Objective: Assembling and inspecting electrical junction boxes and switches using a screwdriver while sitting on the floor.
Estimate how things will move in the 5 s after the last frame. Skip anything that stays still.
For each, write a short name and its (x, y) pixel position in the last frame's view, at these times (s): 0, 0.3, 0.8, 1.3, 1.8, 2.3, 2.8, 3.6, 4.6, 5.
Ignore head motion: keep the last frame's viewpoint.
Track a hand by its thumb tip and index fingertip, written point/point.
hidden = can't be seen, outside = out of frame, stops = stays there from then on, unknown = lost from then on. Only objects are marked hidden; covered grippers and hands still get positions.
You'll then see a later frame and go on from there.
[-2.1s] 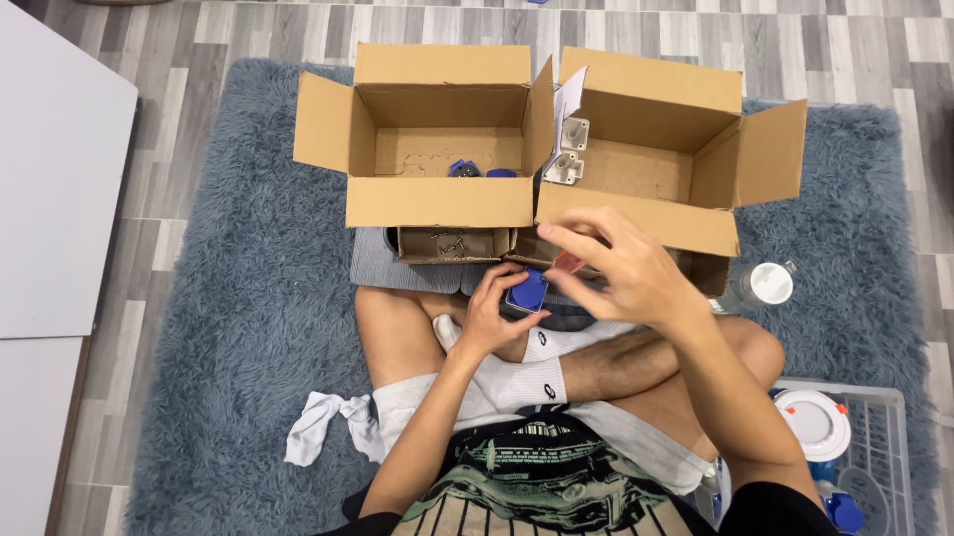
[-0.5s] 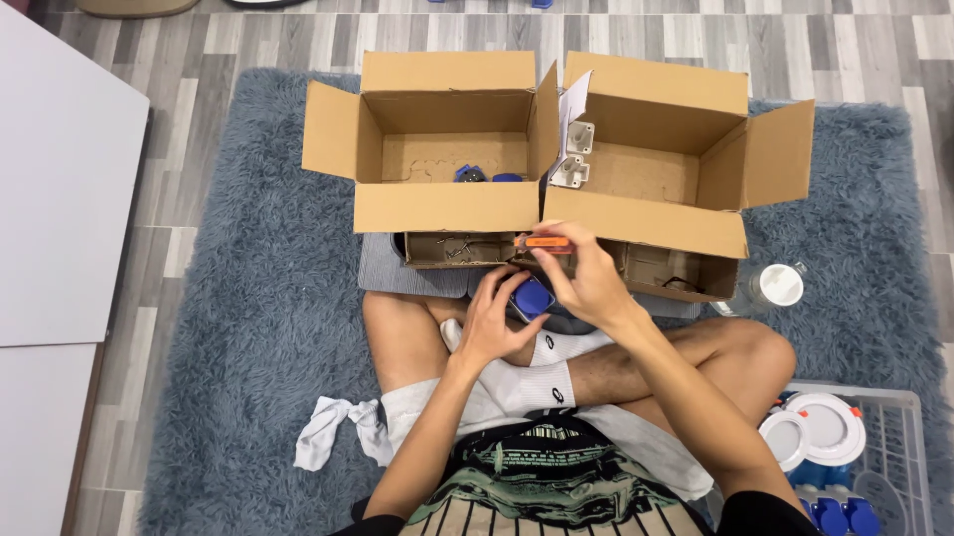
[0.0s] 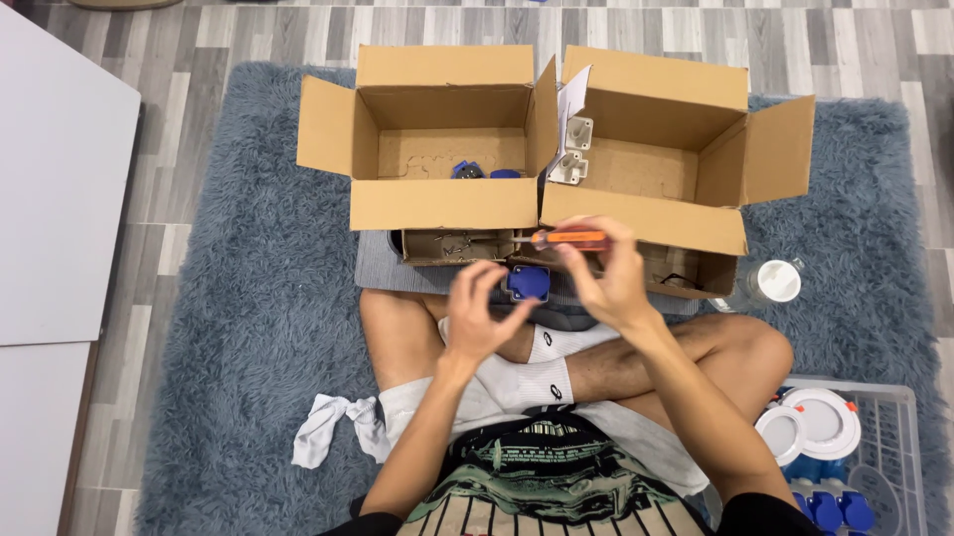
orange-handled screwdriver: (555, 238) (595, 242) (612, 245) (622, 249) (633, 253) (636, 243) (617, 236) (589, 249) (572, 257) (578, 251)
left hand: (536, 298)/(507, 269) (483, 251)/(474, 231) (482, 254)/(476, 249) (480, 260)/(483, 255) (511, 289)/(513, 283) (550, 314)/(535, 273) (553, 299)/(539, 270) (549, 308)/(536, 278) stops
right hand: (559, 242)/(581, 215) (613, 246)/(646, 222) (643, 245)/(678, 220) (652, 253)/(690, 223) (661, 252)/(731, 190) (657, 244)/(703, 191) (627, 241)/(661, 194) (559, 251)/(577, 204) (581, 266)/(555, 227) (553, 250)/(562, 213)

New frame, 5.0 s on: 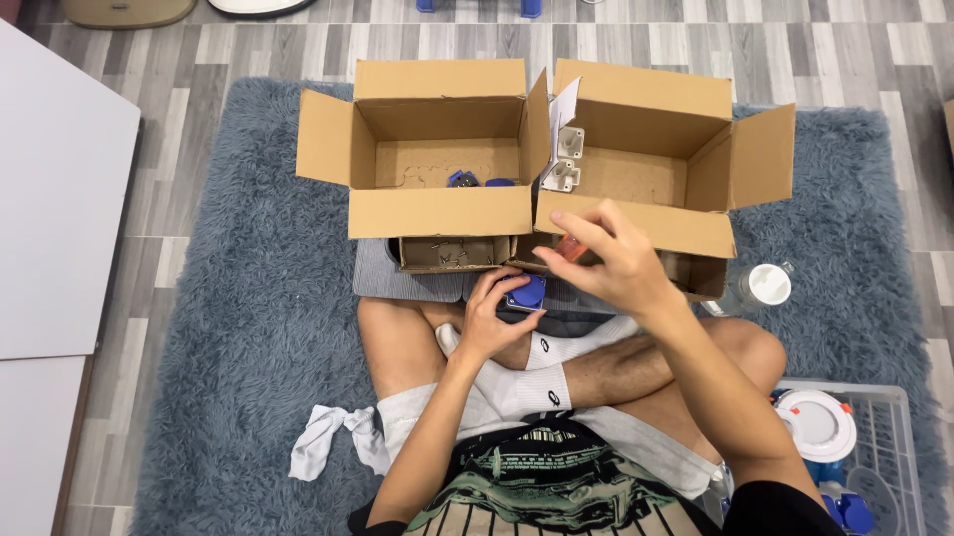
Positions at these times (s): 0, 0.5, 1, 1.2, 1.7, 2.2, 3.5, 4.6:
right hand: (544, 250)/(552, 213) (559, 267)/(543, 229) (546, 262)/(548, 220) (569, 266)/(546, 230) (556, 260)/(551, 220) (554, 262)/(554, 222) (574, 271)/(550, 239) (548, 256)/(552, 217)

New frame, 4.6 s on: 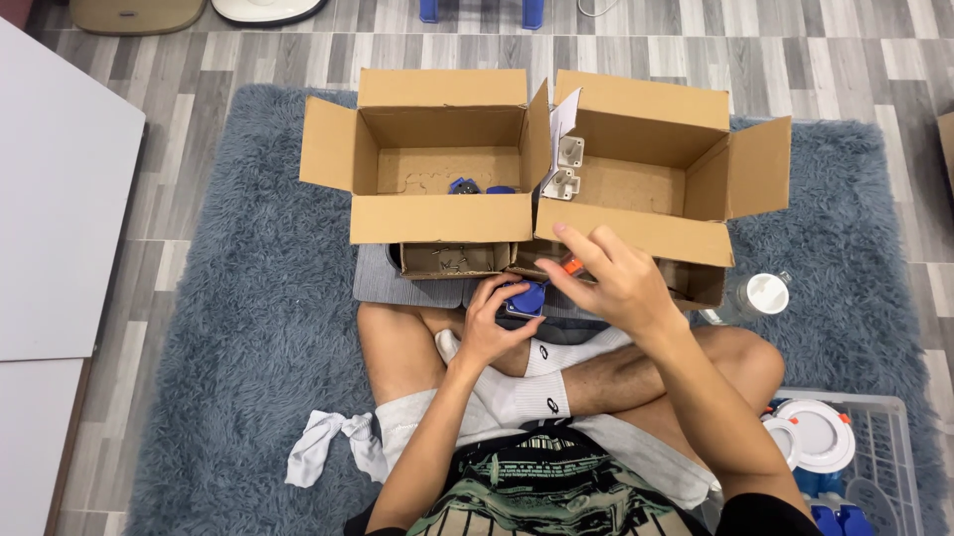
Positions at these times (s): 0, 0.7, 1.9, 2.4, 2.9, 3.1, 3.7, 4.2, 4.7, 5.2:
orange-handled screwdriver: (569, 266) (589, 262) (548, 262) (606, 333) (610, 353) (610, 354) (618, 355) (630, 329) (632, 319) (637, 286)
left hand: (541, 318)/(528, 287) (543, 309)/(531, 281) (509, 314)/(481, 293) (470, 325)/(465, 300) (480, 344)/(473, 329) (476, 346)/(471, 339) (490, 361)/(488, 361) (513, 376)/(511, 365) (530, 321)/(517, 282) (542, 312)/(527, 282)
right hand: (549, 262)/(554, 223) (584, 269)/(627, 220) (548, 265)/(578, 251) (631, 339)/(667, 326) (640, 356)/(671, 346) (640, 359)/(672, 348) (645, 357)/(686, 337) (647, 330)/(714, 289) (643, 320)/(694, 278) (649, 285)/(698, 253)

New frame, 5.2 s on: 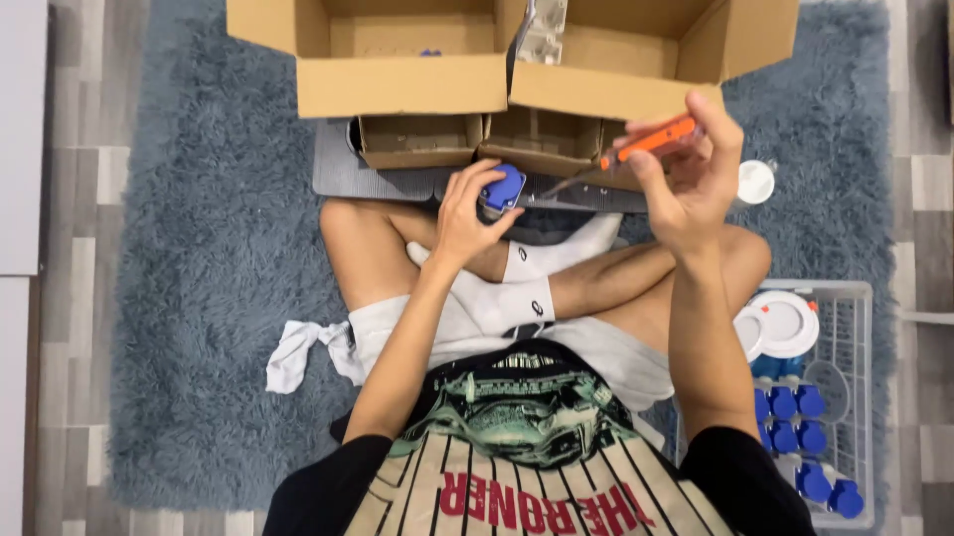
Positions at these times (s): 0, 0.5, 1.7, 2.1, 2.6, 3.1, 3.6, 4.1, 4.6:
orange-handled screwdriver: (620, 153) (589, 120) (579, 191) (583, 183) (588, 203) (593, 204) (575, 173) (539, 194) (510, 214)
right hand: (633, 154)/(692, 100) (603, 131)/(650, 73) (570, 145)/(547, 78) (528, 124)/(548, 74) (546, 149)/(537, 88) (563, 153)/(534, 88) (527, 125)/(543, 70) (549, 151)/(541, 96) (571, 160)/(540, 89)

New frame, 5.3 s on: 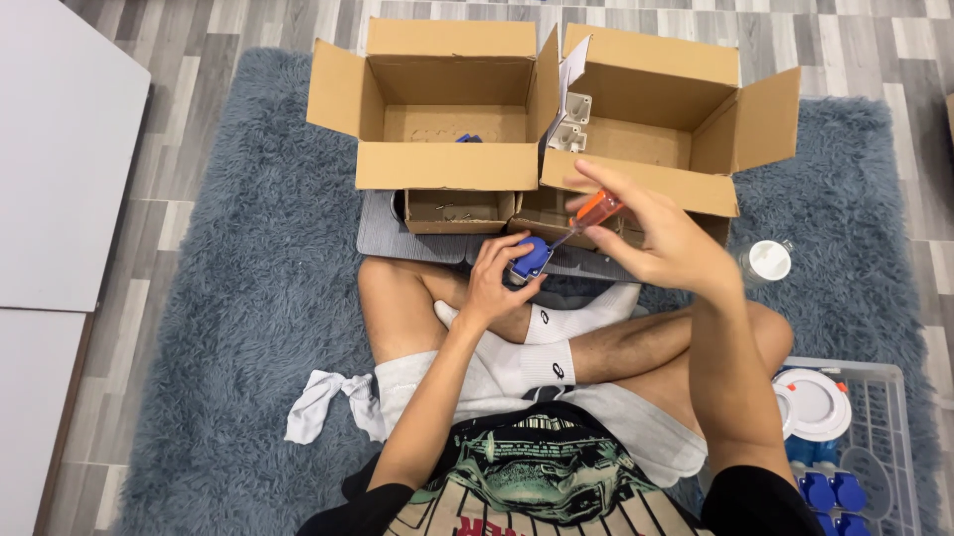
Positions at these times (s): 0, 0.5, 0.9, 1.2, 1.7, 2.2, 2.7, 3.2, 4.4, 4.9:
orange-handled screwdriver: (589, 214) (613, 217) (656, 253) (626, 316) (638, 346) (651, 351) stops
white socket box with blue lid: (528, 261) (527, 262) (527, 261) (530, 260) (528, 262) (551, 318) (556, 339) (544, 351) (548, 345) (560, 345)
left hand: (543, 275)/(534, 246) (544, 277)/(533, 247) (542, 276)/(532, 247) (542, 277)/(533, 246) (540, 290)/(531, 246) (557, 351)/(548, 298) (551, 365)/(553, 316) (528, 337)/(544, 316) (536, 352)/(542, 311) (553, 376)/(551, 319)
right hand: (591, 234)/(575, 165) (568, 204)/(604, 168) (620, 255)/(661, 213) (590, 326)/(598, 291) (601, 351)/(606, 341) (593, 325)/(587, 300) (542, 354)/(559, 306) (547, 373)/(553, 329) (545, 376)/(558, 324) (563, 352)/(567, 318)

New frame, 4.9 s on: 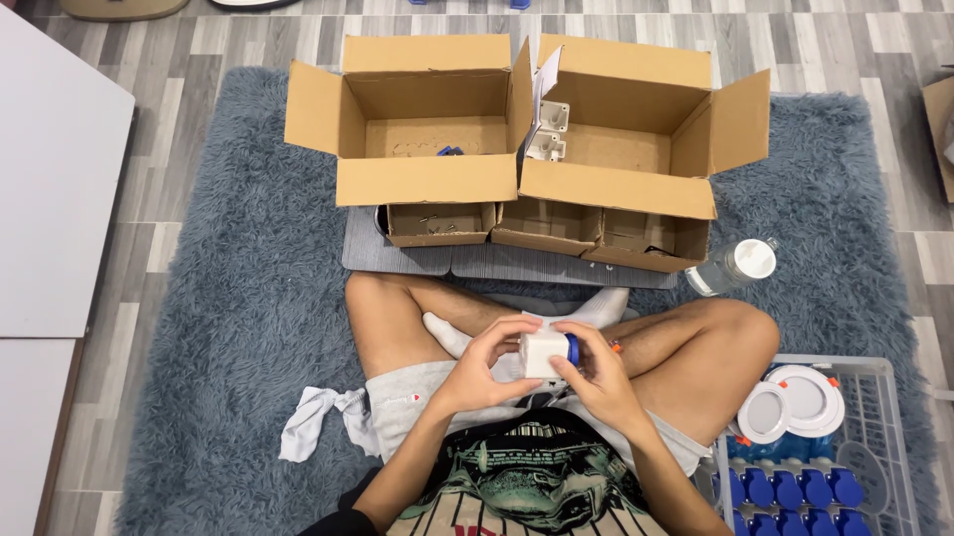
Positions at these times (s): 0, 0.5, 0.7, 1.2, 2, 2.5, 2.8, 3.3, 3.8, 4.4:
left hand: (542, 386)/(538, 328) (529, 361)/(533, 324) (541, 379)/(537, 329) (522, 353)/(535, 324) (539, 391)/(538, 329) (521, 352)/(533, 328) (534, 377)/(529, 325) (537, 383)/(532, 319) (536, 371)/(528, 318) (541, 380)/(534, 321)
right hand: (553, 361)/(555, 327) (537, 384)/(555, 326) (551, 363)/(554, 314) (539, 384)/(545, 338) (538, 379)/(548, 326) (539, 383)/(538, 346) (551, 367)/(550, 317) (546, 376)/(555, 322) (540, 387)/(553, 320) (548, 380)/(562, 314)

